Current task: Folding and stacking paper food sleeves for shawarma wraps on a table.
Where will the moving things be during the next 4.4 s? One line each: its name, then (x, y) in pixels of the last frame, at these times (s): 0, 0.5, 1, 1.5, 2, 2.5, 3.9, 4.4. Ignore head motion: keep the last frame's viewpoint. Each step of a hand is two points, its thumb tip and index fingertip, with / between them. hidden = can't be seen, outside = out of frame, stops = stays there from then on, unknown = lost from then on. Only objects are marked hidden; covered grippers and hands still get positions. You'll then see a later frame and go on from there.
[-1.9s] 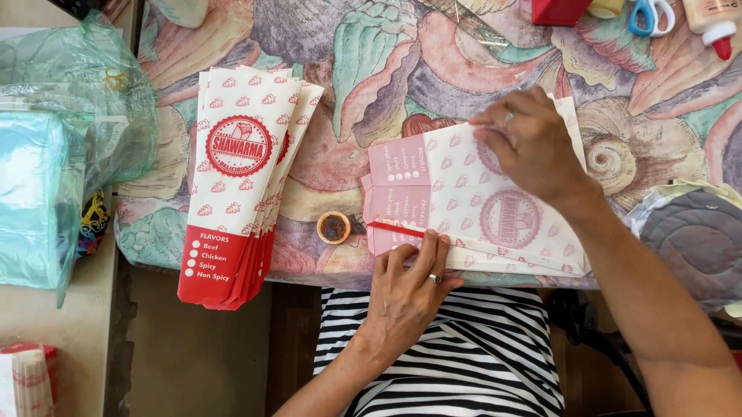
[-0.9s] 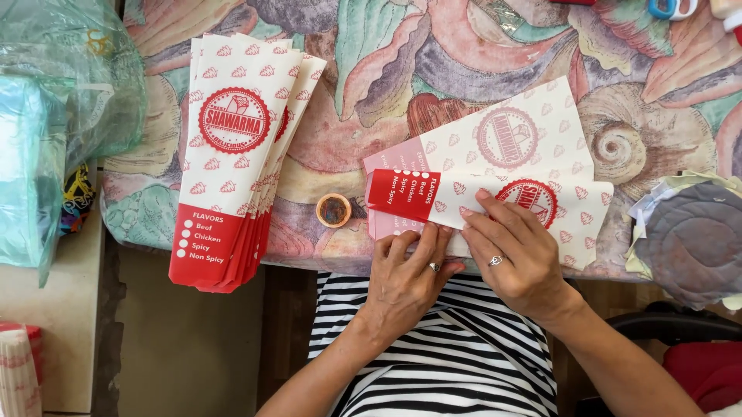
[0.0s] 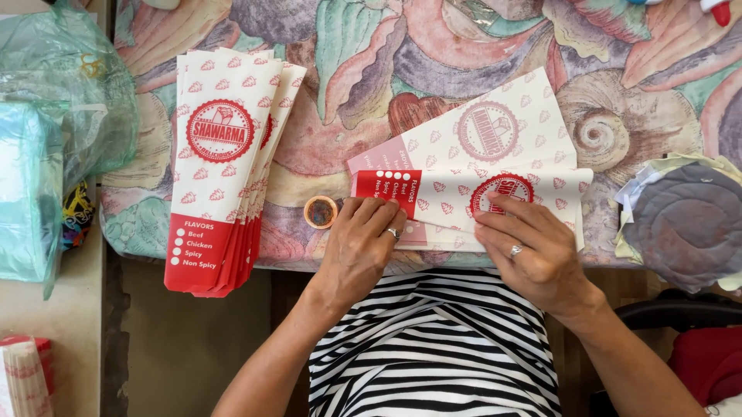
red and white shawarma paper sleeve: (470, 202) (474, 202) (473, 201) (472, 200) (476, 202) (475, 201) (468, 201) (490, 204)
left hand: (400, 219)/(402, 215) (392, 219)/(405, 211) (395, 218)/(403, 220) (398, 215)/(409, 215) (386, 225)/(419, 213) (387, 217)/(414, 214) (462, 281)/(469, 219) (437, 236)/(447, 206)
right hand: (478, 230)/(475, 232) (534, 242)/(533, 240) (539, 241)/(536, 241) (539, 244)/(537, 240) (551, 246)/(554, 243) (551, 243)/(555, 242) (518, 265)/(536, 239) (393, 232)/(392, 214)

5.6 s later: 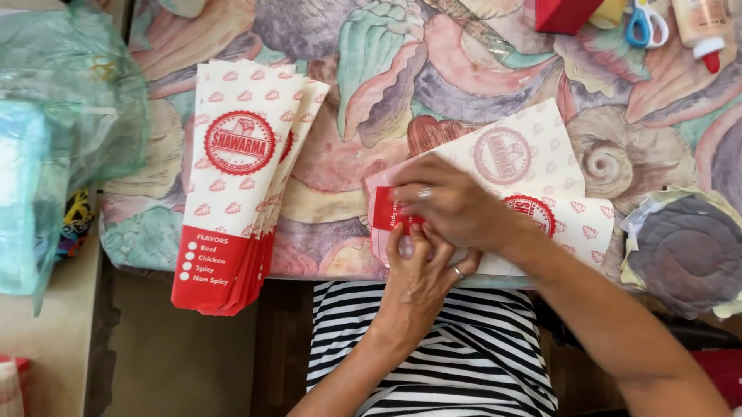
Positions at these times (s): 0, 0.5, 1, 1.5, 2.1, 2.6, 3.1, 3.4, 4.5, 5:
red and white shawarma paper sleeve: (493, 220) (479, 227) (482, 226) (483, 226) (485, 222) (489, 230) (494, 215) (234, 166) (235, 180) (235, 180)
red and white shawarma paper sleeve: (493, 160) (493, 160) (493, 160) (493, 160) (493, 160) (493, 160) (493, 160) (493, 160) (487, 206) (483, 204)
small round orange cap: (400, 195) (477, 200) (581, 196) (576, 269) (377, 209) (619, 198) (620, 198) (618, 198) (629, 201) (629, 201)
left hand: (423, 277)/(479, 249) (430, 264)/(481, 242) (420, 272)/(483, 246) (421, 270)/(484, 246) (436, 271)/(471, 254) (451, 254)/(487, 232) (438, 219)/(483, 207) (179, 204)/(178, 196) (408, 277)/(389, 231) (401, 273)/(389, 222)
right hand: (397, 211)/(398, 199) (476, 220)/(472, 204) (570, 211)/(571, 199) (570, 282)/(577, 272) (371, 223)/(370, 214) (603, 194)/(615, 186) (605, 199)/(616, 192) (603, 197)/(614, 186) (528, 280)/(538, 267) (552, 282)/(590, 232)

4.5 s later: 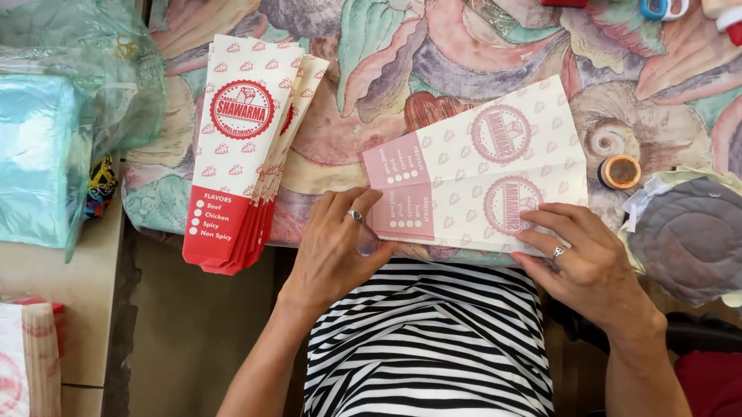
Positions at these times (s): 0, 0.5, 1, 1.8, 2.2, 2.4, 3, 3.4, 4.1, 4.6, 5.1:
left hand: (395, 241)/(376, 195) (390, 238)/(377, 187) (395, 238)/(380, 213) (389, 239)/(378, 211) (394, 231)/(376, 213) (394, 230)/(375, 212) (388, 228)/(385, 226) (391, 229)/(384, 228) (393, 217)/(382, 221) stops
right hand: (514, 249)/(523, 235) (542, 255)/(582, 204) (527, 259)/(560, 212) (478, 246)/(477, 232) (475, 240)/(477, 235) (471, 238)/(473, 235) (467, 238)/(469, 233) (451, 238)/(452, 239) (451, 224)/(457, 228) (450, 223)/(454, 224) (450, 230)/(453, 226)

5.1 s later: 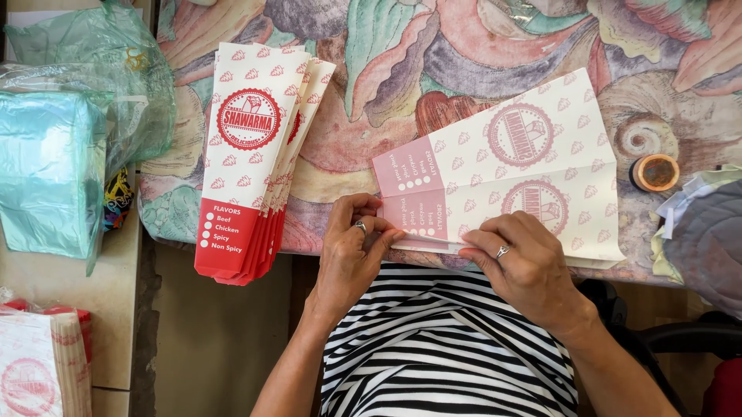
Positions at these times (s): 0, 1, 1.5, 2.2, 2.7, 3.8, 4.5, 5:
red and white shawarma paper sleeve: (499, 180) (477, 182) (465, 172) (440, 216) (498, 187) (495, 178) (693, 146) (723, 164)
plain translucent white paper sheet: hidden hidden hidden hidden hidden (417, 224) (499, 183) outside
left hand: (401, 229)/(388, 232) (491, 203)/(425, 158) (472, 204)/(441, 163) (469, 204)/(447, 223) (439, 235)/(440, 246) (429, 245)/(414, 233) (417, 214)/(421, 185) (379, 43)/(359, 7)
right hand: (462, 243)/(466, 239) (510, 222)/(508, 225) (509, 223)/(509, 224) (480, 236)/(481, 231) (469, 261)/(476, 235) (501, 218)/(497, 222) outside (707, 247)/(723, 227)

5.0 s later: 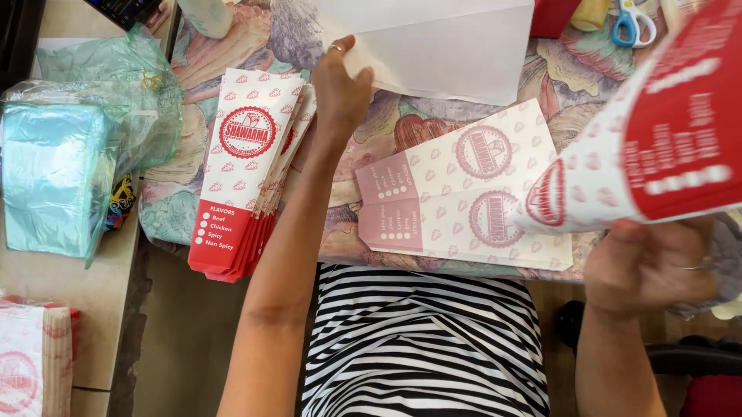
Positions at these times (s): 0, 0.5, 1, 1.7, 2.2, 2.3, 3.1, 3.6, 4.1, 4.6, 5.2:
red and white shawarma paper sleeve: (632, 156) (459, 179) (466, 195) (461, 181) (464, 181) (464, 180) (467, 186) stops
plain translucent white paper sheet: (427, 29) (426, 61) stops
left hand: (366, 68)/(349, 38) (311, 114)/(298, 100) (391, 242)/(393, 236) (381, 233)/(378, 236) (379, 236)/(375, 237) (380, 234)/(373, 233) (382, 232)/(374, 236) (376, 234)/(396, 232) (393, 262)/(408, 235) (442, 296)/(451, 243) (447, 301)/(465, 238)
right hand: (626, 224)/(639, 208) (465, 211)/(457, 213) (457, 244)/(453, 244) (443, 236)/(440, 241) (439, 241)/(441, 244) (440, 237)/(442, 242) (438, 236)/(437, 236) (438, 240)/(440, 237) (469, 246)/(477, 243) (470, 244)/(477, 237) (505, 243)/(516, 242)

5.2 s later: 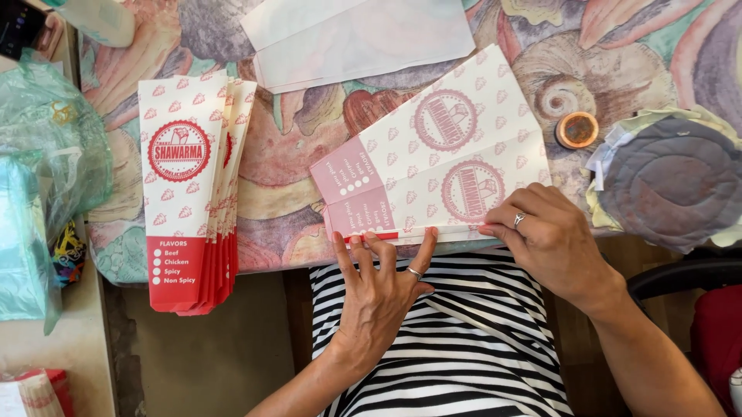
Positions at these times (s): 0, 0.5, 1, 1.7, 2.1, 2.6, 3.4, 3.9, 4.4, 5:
small round orange cap: (577, 130) (577, 130) (577, 130) (578, 130) (465, 227) (466, 227) (403, 226) (385, 232) (393, 232) (282, 226)
left hand: (435, 290)/(437, 228) (428, 287)/(449, 228) (366, 254)/(449, 228) (372, 255)/(447, 229) (380, 254)/(445, 230) (377, 251)/(443, 230) (427, 264)/(413, 226) (413, 239)/(404, 231) (422, 238)/(411, 234) (340, 241)/(337, 238)
right hand: (481, 224)/(492, 222) (479, 220)/(497, 217) (502, 219)/(518, 216) (559, 159)/(584, 141) (459, 252)/(457, 231) (457, 252)/(458, 233) (405, 252)/(412, 205) (436, 237)/(436, 234) stops

